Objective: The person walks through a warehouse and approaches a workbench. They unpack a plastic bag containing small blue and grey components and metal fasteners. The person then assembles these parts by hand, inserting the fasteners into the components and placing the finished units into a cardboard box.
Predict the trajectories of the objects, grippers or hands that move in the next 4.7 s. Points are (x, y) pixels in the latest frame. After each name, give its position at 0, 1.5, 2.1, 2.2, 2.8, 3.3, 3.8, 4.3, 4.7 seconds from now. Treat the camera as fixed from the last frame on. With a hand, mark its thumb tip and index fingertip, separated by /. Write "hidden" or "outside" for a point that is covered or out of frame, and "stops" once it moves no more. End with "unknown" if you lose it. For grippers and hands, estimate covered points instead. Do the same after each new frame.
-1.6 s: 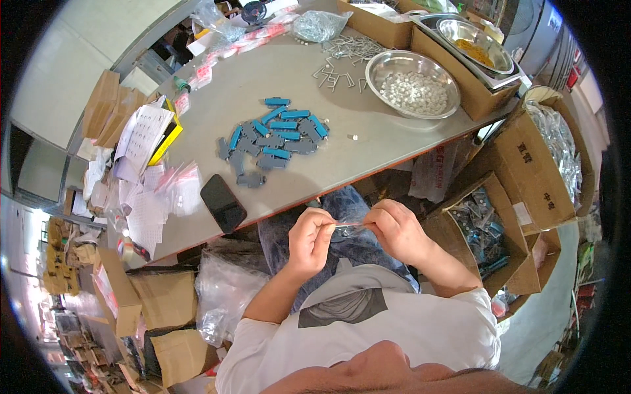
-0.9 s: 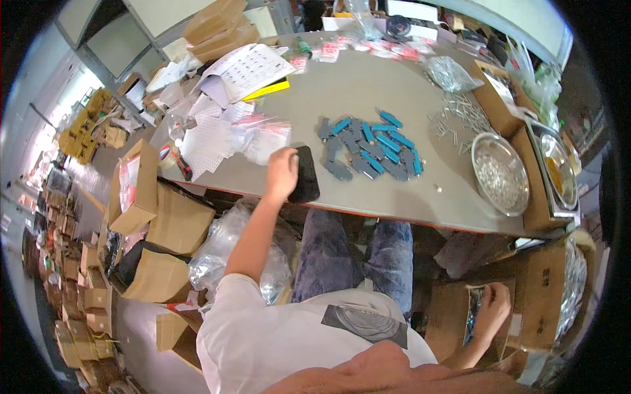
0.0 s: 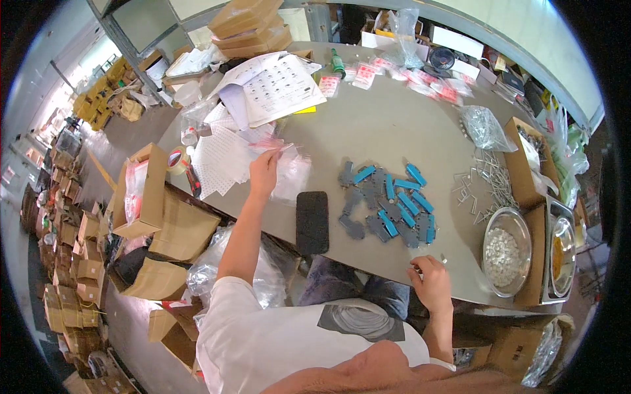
small clear zip bag: (280, 150) (374, 282) (375, 295) (375, 296) (372, 286) (373, 291) (377, 288) (370, 294) (370, 291)
blue and grey plastic component: (408, 236) (407, 235) (372, 292) (371, 295) (374, 287) (374, 292) (377, 293) (374, 302) (373, 297)
blue and grey plastic component: (422, 227) (422, 227) (422, 227) (422, 227) (422, 223) (427, 233) (396, 263) (366, 295) (361, 295)
left hand: (279, 157)/(281, 151) (381, 295)/(391, 276) (390, 284)/(397, 291) (389, 283)/(395, 292) (380, 264)/(393, 270) (387, 269)/(394, 268) (385, 263)/(398, 273) (384, 255)/(401, 273) (380, 257)/(396, 271)
right hand: (412, 273)/(416, 267) (412, 251)/(415, 239) (391, 282)/(387, 274) (388, 283)/(385, 276) (426, 228)/(426, 216) (421, 237)/(424, 228) (396, 248)/(399, 254) (384, 281)/(383, 274) (439, 244)/(445, 240)

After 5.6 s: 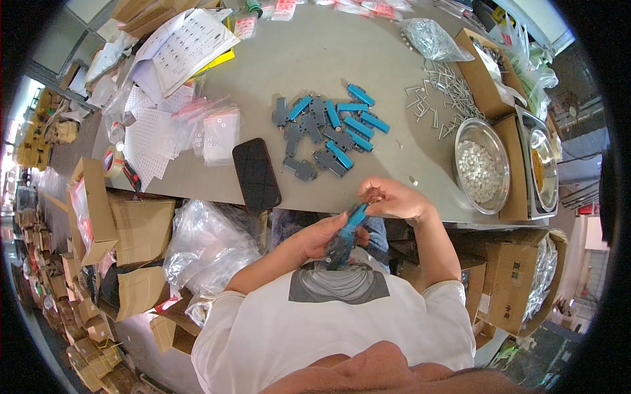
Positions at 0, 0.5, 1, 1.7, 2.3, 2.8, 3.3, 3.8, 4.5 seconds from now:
small clear zip bag: (340, 245) (338, 244) (343, 215) (341, 204) (342, 199) (339, 199) (342, 197) (338, 192) (337, 194)
blue and grey plastic component: (354, 220) (341, 246) (339, 218) (341, 208) (341, 204) (340, 204) (341, 201) (336, 196) (337, 197)
small metal hex key: hidden hidden hidden (430, 116) (355, 181) (345, 190) hidden hidden hidden
left hand: (342, 211)/(365, 224) (346, 208)/(366, 217) (351, 232)/(357, 210) (348, 222)/(352, 197) (350, 217)/(354, 201) (353, 219)/(356, 202) (355, 215)/(358, 193) stops
right hand: (366, 212)/(361, 201) (351, 234)/(349, 226) (359, 215)/(357, 203) (435, 123)/(434, 122) (368, 173)/(362, 168) (359, 199)/(352, 184) (358, 205)/(358, 195) (356, 205)/(351, 195) (352, 205)/(350, 190)

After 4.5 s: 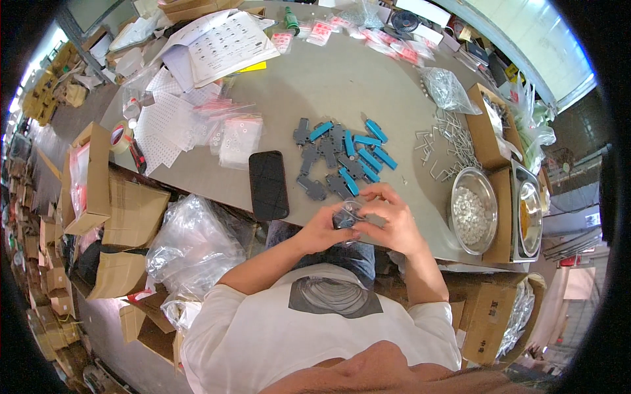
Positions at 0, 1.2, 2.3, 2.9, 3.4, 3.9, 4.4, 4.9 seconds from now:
small clear zip bag: (346, 216) (358, 223) hidden hidden hidden hidden hidden hidden
small clear zip bag: hidden hidden (238, 108) (260, 107) (336, 230) (324, 236) (325, 241) (331, 246)
left hand: (359, 234)/(362, 215) (354, 220)/(355, 216) (240, 114)/(232, 108) (256, 112)/(254, 114) (334, 233)/(333, 229) (332, 240)/(332, 220) (337, 256)/(335, 228) (339, 251)/(343, 233)
right hand: (359, 228)/(360, 214) (364, 226)/(369, 217) (454, 301)/(459, 301) (402, 254)/(407, 243) (347, 245)/(347, 229) (336, 251)/(333, 234) (334, 235)/(328, 224) (344, 199)/(345, 188)

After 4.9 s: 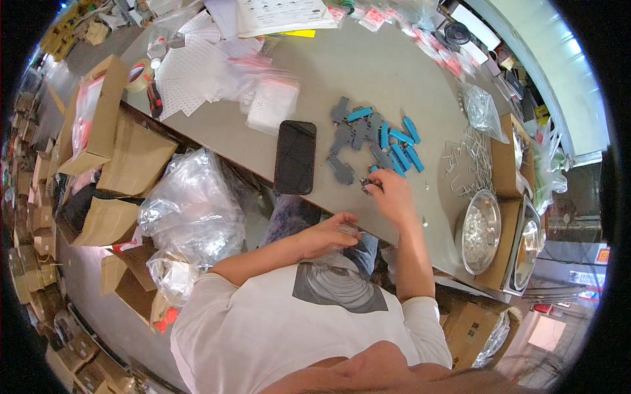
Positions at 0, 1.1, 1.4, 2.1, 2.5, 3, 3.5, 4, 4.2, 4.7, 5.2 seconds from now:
small clear zip bag: (346, 233) (347, 240) (350, 248) (344, 259) (346, 260) (344, 256) (342, 231) (345, 254) (343, 254) (351, 226) (352, 222)
blue and grey plastic component: (367, 185) (347, 241) (344, 255) (341, 267) (345, 267) (343, 264) (344, 239) hidden hidden hidden hidden
blue and grey plastic component: (376, 178) (381, 201) (370, 215) (355, 246) (346, 257) (335, 261) (334, 237) (337, 259) (333, 258) hidden hidden
blue and grey plastic component: (381, 156) (381, 156) (381, 156) (381, 156) (381, 156) (382, 160) (382, 172) (360, 240) (350, 253) (349, 229) (351, 222)
left hand: (355, 241)/(359, 223) (360, 232)/(365, 226) (358, 217)/(373, 236) (354, 220)/(370, 247) (359, 221)/(373, 248) (359, 241)/(370, 244) (346, 193)/(365, 214) (359, 216)/(374, 239) (352, 214)/(368, 240) (355, 245)/(364, 230) (361, 235)/(367, 220)
right hand: (369, 189)/(372, 179) (375, 211)/(380, 187) (372, 213)/(375, 196) (367, 236)/(370, 226) (364, 244)/(365, 237) (386, 183)/(386, 172) (391, 187)/(393, 177) (375, 228)/(367, 217) (368, 245)/(362, 234) (369, 227)/(370, 215) (363, 226)/(365, 212)

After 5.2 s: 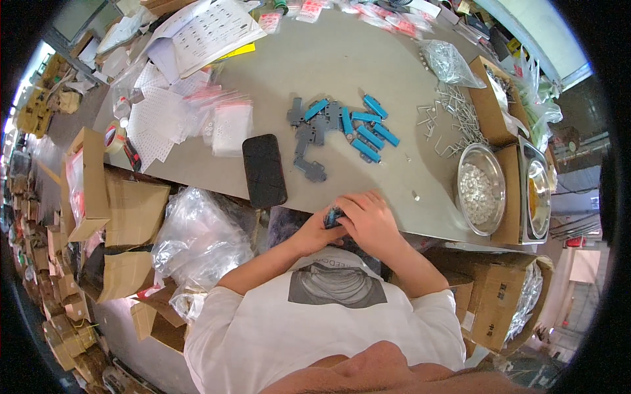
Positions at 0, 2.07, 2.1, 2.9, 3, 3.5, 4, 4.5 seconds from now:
small clear zip bag: (333, 218) (346, 233) (347, 233) (353, 208) (353, 208) (355, 212) (467, 291) hidden
blue and grey plastic component: (332, 218) (346, 233) (347, 233) hidden hidden hidden hidden hidden
left hand: (347, 228)/(351, 211) (350, 208)/(366, 212) (348, 207)/(366, 212) (349, 201)/(350, 196) (351, 202)/(351, 198) (346, 202)/(344, 198) (229, 109)/(222, 102) (207, 102)/(207, 97)
right hand: (344, 219)/(339, 206) (362, 212)/(359, 207) (360, 212)/(356, 207) (358, 208)/(364, 200) (358, 206)/(363, 199) (376, 214)/(382, 211) (475, 292)/(482, 295) (436, 240)/(442, 236)

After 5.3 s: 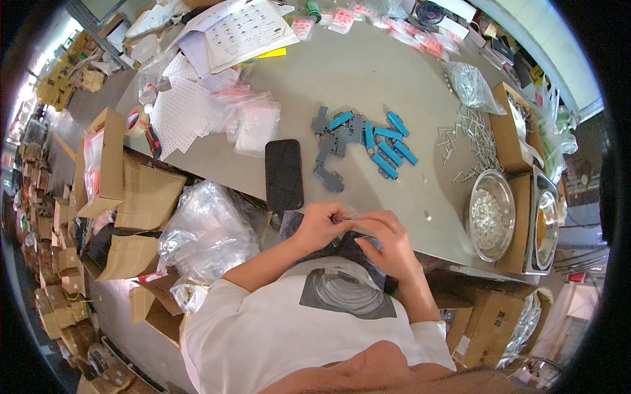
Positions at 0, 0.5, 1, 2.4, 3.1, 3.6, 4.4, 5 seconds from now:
small clear zip bag: (348, 221) (351, 235) (346, 242) (344, 244) (340, 263) (344, 256) (350, 261) (349, 265)
blue and grey plastic component: (385, 166) (385, 166) (378, 175) (342, 244) (338, 265) (343, 259) (352, 270) (349, 275)
blue and grey plastic component: (369, 136) (369, 136) (369, 136) (370, 133) (381, 204) (379, 229) (365, 242) (355, 256)
left hand: (352, 223)/(349, 217) (353, 236)/(363, 205) (357, 247)/(366, 222) (353, 261)/(367, 233) (359, 252)/(365, 246) (361, 234)/(366, 246) (361, 225)/(379, 249) (352, 220)/(371, 250)
right hand: (361, 239)/(360, 222) (353, 255)/(351, 239) (390, 190)/(391, 180) (370, 152)/(374, 143) (398, 202)/(397, 201) (392, 220)/(387, 221) (378, 228)/(379, 220) (368, 245)/(367, 237)

